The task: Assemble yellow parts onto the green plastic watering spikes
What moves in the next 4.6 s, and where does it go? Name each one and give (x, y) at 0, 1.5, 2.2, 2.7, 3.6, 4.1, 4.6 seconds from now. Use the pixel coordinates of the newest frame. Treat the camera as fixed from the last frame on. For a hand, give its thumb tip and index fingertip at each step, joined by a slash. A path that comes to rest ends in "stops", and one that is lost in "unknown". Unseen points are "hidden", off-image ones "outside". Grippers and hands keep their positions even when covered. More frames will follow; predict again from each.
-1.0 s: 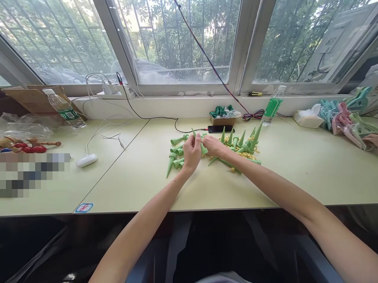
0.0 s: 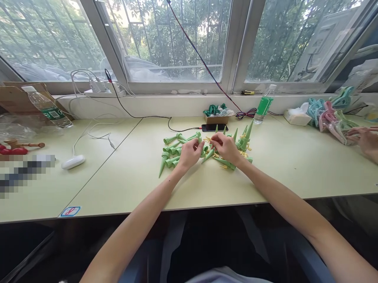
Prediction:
left hand: (204, 141)/(197, 150) (208, 147)/(196, 152) (207, 148)/(203, 140) (210, 146)/(203, 147) (207, 144)/(204, 146) (206, 150)/(204, 152) (205, 148)/(201, 152)

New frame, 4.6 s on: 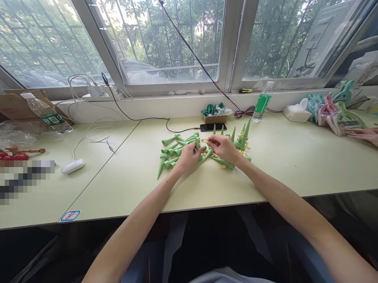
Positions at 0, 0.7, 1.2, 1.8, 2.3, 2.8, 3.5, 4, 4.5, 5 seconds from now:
small yellow plastic valve: (206, 141) (203, 146) (203, 147) (203, 148) (202, 148) (203, 148) (203, 148) (204, 148) hidden hidden
right hand: (207, 143)/(208, 145) (205, 149)/(207, 152) (205, 149)/(207, 153) (206, 151)/(208, 154) (205, 151)/(207, 154) (206, 150)/(208, 153) (206, 151)/(209, 154) (206, 149)/(210, 153) stops

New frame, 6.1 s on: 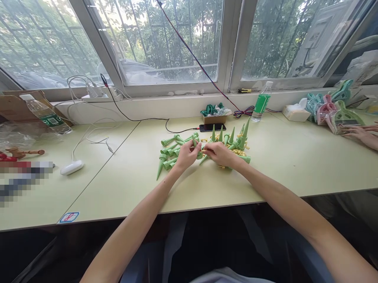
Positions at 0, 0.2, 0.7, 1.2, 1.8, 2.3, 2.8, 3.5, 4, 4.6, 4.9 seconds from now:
green plastic watering spike: (196, 144) (197, 144) (199, 144) (200, 142) (201, 143) (201, 142) (202, 140) (202, 143) (204, 138) (204, 137) (201, 140)
small yellow plastic valve: (202, 150) (202, 149) (203, 145) (205, 142) (206, 142) (206, 142) (206, 139) (207, 141) (207, 141) hidden hidden
left hand: (203, 143)/(199, 149) (202, 145)/(200, 150) (206, 145)/(204, 142) (197, 136)/(193, 142) (205, 142)/(195, 140) (206, 146)/(199, 138) (199, 136)/(198, 148) (200, 137)/(200, 151) (204, 143)/(205, 141) (205, 141)/(200, 146) (200, 136)/(201, 154)
right hand: (203, 151)/(209, 156) (204, 151)/(211, 156) (206, 146)/(210, 152) (205, 142)/(209, 148) (207, 142)/(211, 148) (207, 141)/(214, 148) (207, 139)/(210, 146) (207, 140)/(209, 147) (208, 139)/(213, 147) (207, 138)/(212, 146) (207, 140)/(210, 147)

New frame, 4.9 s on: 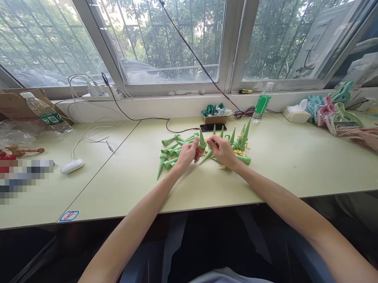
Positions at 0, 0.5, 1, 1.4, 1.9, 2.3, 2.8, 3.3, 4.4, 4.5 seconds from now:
green plastic watering spike: (202, 140) (202, 142) (203, 144) (205, 147) (205, 149) (204, 143) (201, 142) (201, 143) (204, 139) (204, 139)
left hand: (200, 136)/(201, 154) (201, 137)/(202, 154) (203, 139)/(202, 153) (204, 140)/(201, 150) (206, 144)/(202, 143) (206, 141)/(199, 147) (195, 134)/(204, 154) (197, 136)/(206, 153) (209, 147)/(208, 142) (209, 147)/(208, 141)

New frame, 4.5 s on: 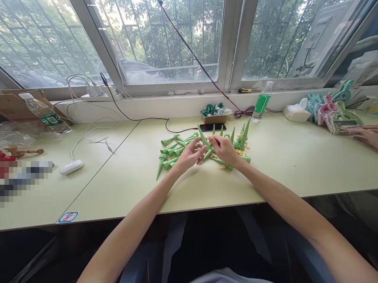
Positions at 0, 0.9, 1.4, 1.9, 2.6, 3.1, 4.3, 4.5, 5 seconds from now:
green plastic watering spike: (204, 139) (204, 140) (205, 139) (204, 142) (204, 143) (205, 143) (207, 146) stops
left hand: (208, 146)/(207, 141) (209, 147)/(207, 141) (204, 139)/(205, 151) (203, 138)/(206, 154) (204, 139)/(206, 152) (205, 141)/(206, 151) (206, 141)/(203, 150) (207, 142)/(202, 150) (207, 144)/(200, 148)

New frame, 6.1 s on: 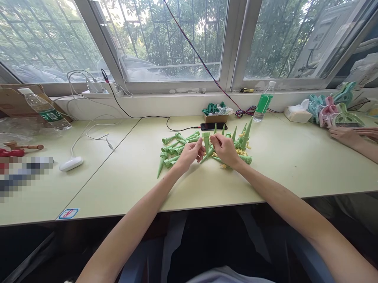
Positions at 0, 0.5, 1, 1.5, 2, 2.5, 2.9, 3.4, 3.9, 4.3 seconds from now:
left hand: (206, 137)/(204, 153) (198, 135)/(206, 158) (199, 135)/(210, 157) (201, 136)/(210, 152) (208, 142)/(205, 144) (210, 147)/(205, 140) (210, 147)/(208, 139) (210, 149)/(209, 140) (212, 147)/(207, 143) (209, 148)/(206, 144)

